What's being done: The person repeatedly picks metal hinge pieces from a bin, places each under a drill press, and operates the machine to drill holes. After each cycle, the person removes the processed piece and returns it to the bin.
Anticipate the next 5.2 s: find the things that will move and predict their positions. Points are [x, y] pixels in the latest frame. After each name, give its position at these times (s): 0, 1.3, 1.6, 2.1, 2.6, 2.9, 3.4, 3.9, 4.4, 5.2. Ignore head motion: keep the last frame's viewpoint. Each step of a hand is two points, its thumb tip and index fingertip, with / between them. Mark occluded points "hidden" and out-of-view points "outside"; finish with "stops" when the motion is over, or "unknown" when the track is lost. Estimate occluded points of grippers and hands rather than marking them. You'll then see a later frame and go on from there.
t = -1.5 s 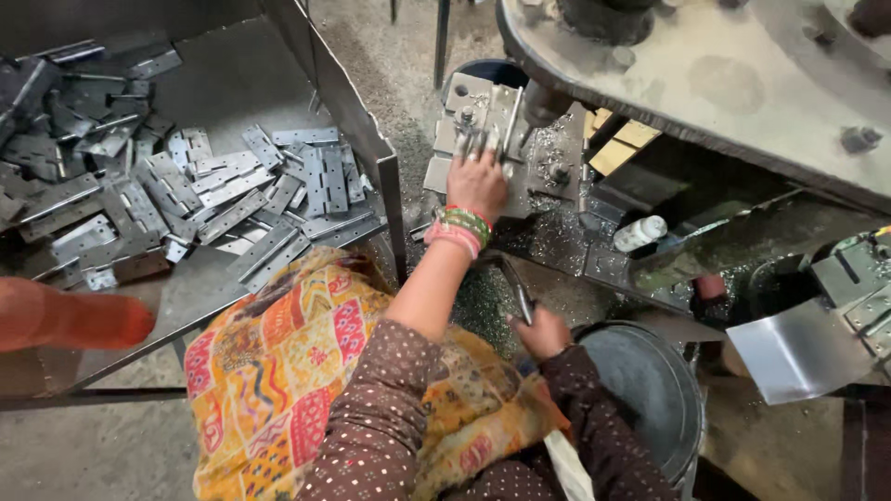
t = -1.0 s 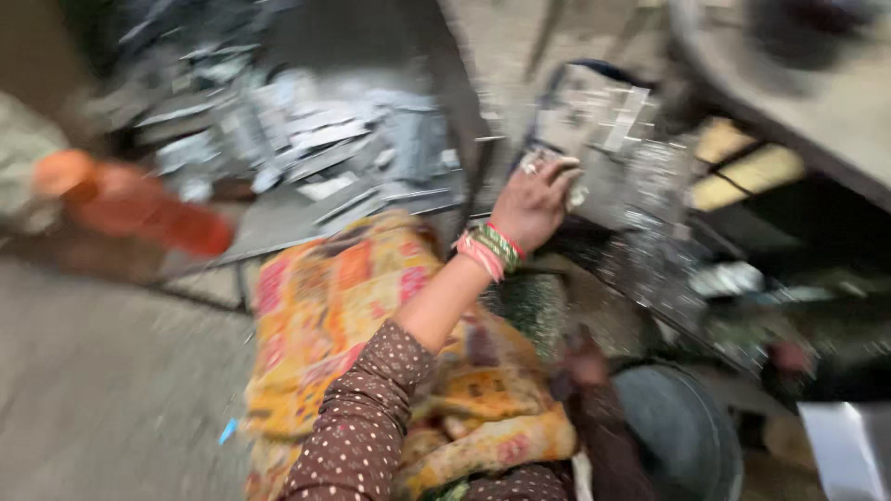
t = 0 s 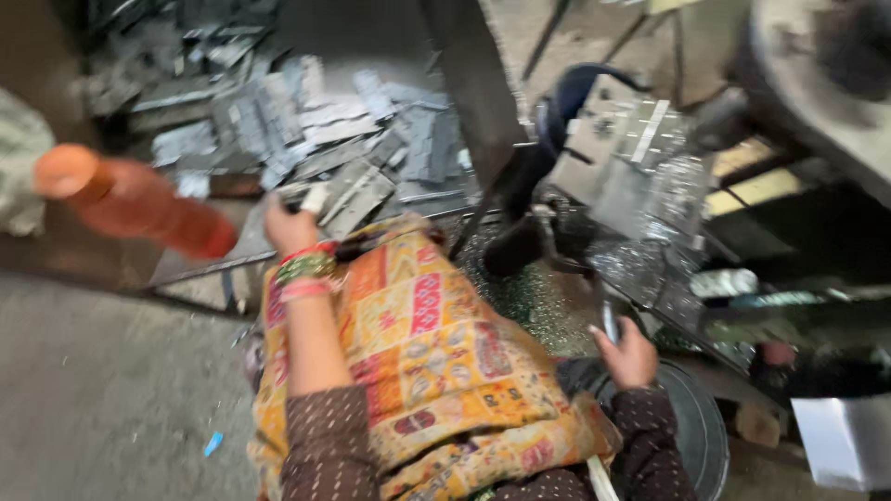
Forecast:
steel butt hinge: [355, 198] [506, 146] [588, 190] [620, 190] [626, 180] [623, 174] [624, 167] [636, 150] [641, 130] [635, 190]
bent metal drill press lever: [607, 312] [578, 302] [575, 304] [575, 302] [555, 313] [571, 313] [556, 314] [549, 314] [547, 315] [569, 305]
left hand: [320, 184]/[296, 185] [466, 138]/[447, 132] [532, 198]/[515, 160] [589, 238]/[586, 216] [588, 218]/[582, 207] [584, 212]/[583, 201] [587, 206]/[582, 204] [597, 195]/[591, 190] [600, 168]/[598, 166] [598, 231]/[600, 218]
right hand: [594, 328]/[617, 321] [568, 315]/[589, 307] [565, 319]/[586, 312] [560, 321]/[585, 321] [545, 323]/[564, 316] [558, 328]/[577, 321] [546, 327]/[565, 316] [539, 325]/[556, 320] [535, 326]/[557, 317] [555, 322]/[572, 330]

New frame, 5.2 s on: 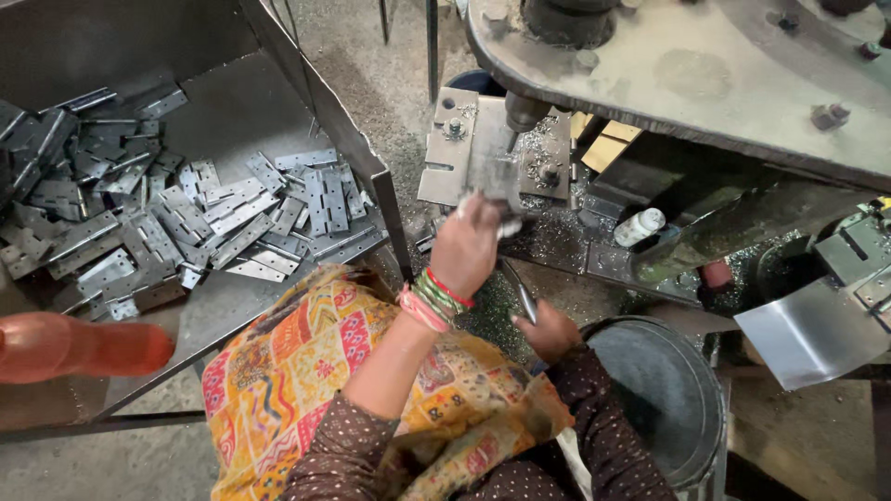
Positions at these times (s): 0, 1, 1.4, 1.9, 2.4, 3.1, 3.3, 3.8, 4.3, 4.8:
steel butt hinge: [491, 181] [498, 178] [497, 172] [496, 155] [499, 140] [494, 121] stops
steel butt hinge: [262, 263] [262, 263] [262, 263] [262, 263] [262, 263] [262, 263] [262, 263] [270, 267] [259, 241] [457, 175]
bent metal drill press lever: [523, 298] [525, 303] [517, 305] [515, 310] [513, 310] [517, 309] [541, 301] [574, 292] [563, 294] [527, 298]
left hand: [495, 225]/[492, 212] [497, 213]/[491, 198] [490, 213]/[488, 205] [494, 199]/[489, 193] [494, 188]/[492, 184] [494, 190]/[492, 193] [432, 217]/[429, 187] [295, 264]/[238, 274] [281, 259]/[252, 243] [481, 213]/[475, 187]
right hand: [515, 318]/[536, 320] [516, 323]/[534, 321] [514, 324]/[526, 313] [509, 326]/[523, 315] [505, 329]/[523, 313] [508, 324]/[525, 311] [528, 321]/[545, 317] [567, 320]/[587, 326] [551, 317]/[579, 318] [517, 318]/[539, 318]

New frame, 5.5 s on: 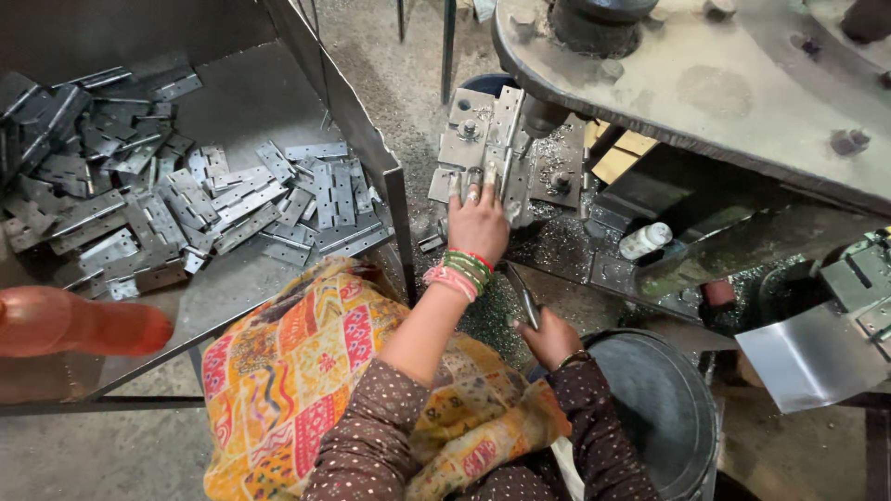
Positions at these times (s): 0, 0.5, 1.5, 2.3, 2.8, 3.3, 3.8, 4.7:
steel butt hinge: [504, 178] [506, 178] [508, 159] [513, 145] [511, 129] [504, 214] [487, 173] [508, 181]
bent metal drill press lever: [528, 303] [514, 313] [515, 312] [515, 312] [511, 315] [528, 304] [526, 301] [517, 312]
left hand: [498, 213]/[491, 199] [499, 220]/[494, 210] [504, 197]/[499, 191] [503, 191]/[500, 184] [501, 166]/[501, 166] [494, 251]/[496, 233] [515, 190]/[515, 179] [505, 216]/[499, 208]
right hand: [515, 324]/[539, 324] [508, 328]/[524, 317] [510, 328]/[526, 316] [509, 333]/[523, 329] [502, 331]/[518, 319] [514, 325]/[538, 325] [514, 322]/[536, 324] [510, 326]/[524, 318]

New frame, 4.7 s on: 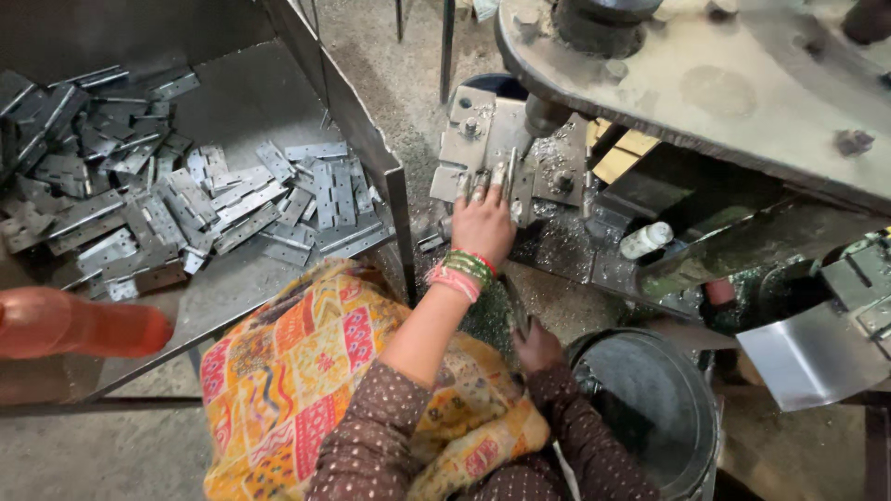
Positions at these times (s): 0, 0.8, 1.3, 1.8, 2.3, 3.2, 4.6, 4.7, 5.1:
steel butt hinge: [508, 181] [508, 176] [507, 157] [513, 141] [514, 129] [509, 115] stops
steel butt hinge: [245, 228] [245, 228] [245, 228] [245, 228] [245, 228] [250, 230] [506, 175] stops
bent metal drill press lever: [518, 312] [516, 311] [513, 314] [512, 314] [516, 316] [577, 307] [530, 304] [523, 310] [522, 310]
left hand: [505, 216]/[499, 208] [496, 216]/[493, 206] [498, 204]/[495, 201] [504, 190]/[503, 178] [502, 182]/[500, 178] [261, 243]/[244, 214] [503, 214]/[497, 203] [504, 214]/[497, 202] [493, 216]/[492, 197]
right hand: [510, 326]/[525, 319] [509, 327]/[526, 319] [503, 327]/[519, 319] [505, 329]/[522, 318] [510, 334]/[526, 324] [570, 337]/[594, 349] [517, 324]/[540, 325] [512, 329]/[533, 325] [508, 327]/[530, 320]

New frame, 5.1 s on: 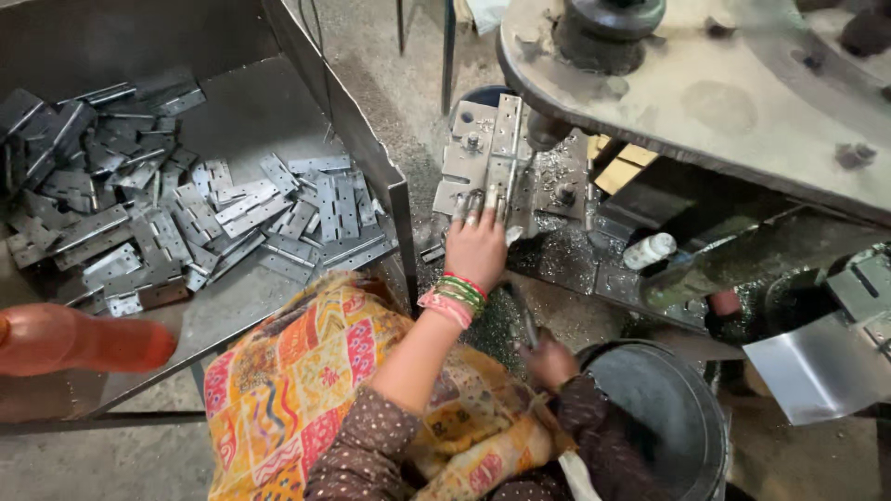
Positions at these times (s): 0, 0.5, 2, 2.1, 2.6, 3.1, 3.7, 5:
steel butt hinge: [508, 192] [508, 174] [505, 209] [509, 232] [480, 197] [505, 198] [507, 185] [511, 160]
left hand: [497, 229]/[496, 210] [496, 215]/[495, 214] [495, 254]/[502, 226] [495, 263]/[498, 239] [506, 211]/[506, 195] [501, 230]/[497, 209] [498, 222]/[495, 211] [509, 206]/[508, 202]

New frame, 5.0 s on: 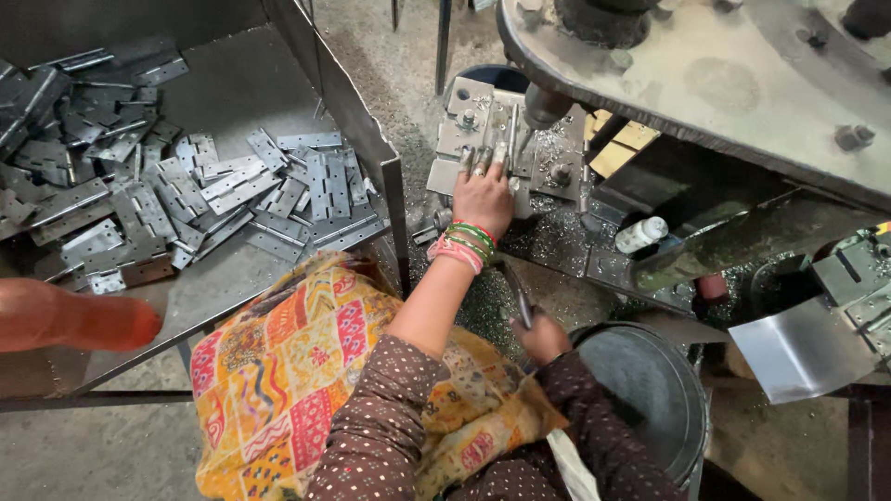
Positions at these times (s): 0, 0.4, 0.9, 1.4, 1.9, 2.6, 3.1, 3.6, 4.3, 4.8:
steel butt hinge: [508, 139] [509, 134] [510, 116] [510, 116] [510, 116] [510, 116] [510, 116] [510, 116] hidden hidden
steel butt hinge: [327, 185] [327, 185] [327, 185] [327, 185] [353, 187] [426, 203] [503, 175] [503, 170] [503, 153] [510, 133]
bent metal drill press lever: [521, 301] [519, 306] [514, 307] [564, 308] [577, 317] [532, 303] [521, 300] [508, 305] stops
left hand: [504, 188]/[504, 183] [497, 184]/[498, 173] [497, 183]/[506, 162] [319, 223]/[286, 200] [360, 154]/[356, 146] [431, 246]/[441, 223] [491, 214]/[488, 202] [491, 210]/[488, 201] [494, 197]/[491, 190] [500, 187]/[496, 182]
right hand: [510, 320]/[526, 319] [508, 326]/[525, 323] [506, 326]/[525, 311] [553, 333]/[575, 342] [568, 343]/[583, 351] [520, 324]/[539, 332] [509, 321]/[527, 321] [501, 316]/[515, 309] [508, 323]/[528, 325] [504, 326]/[521, 321]

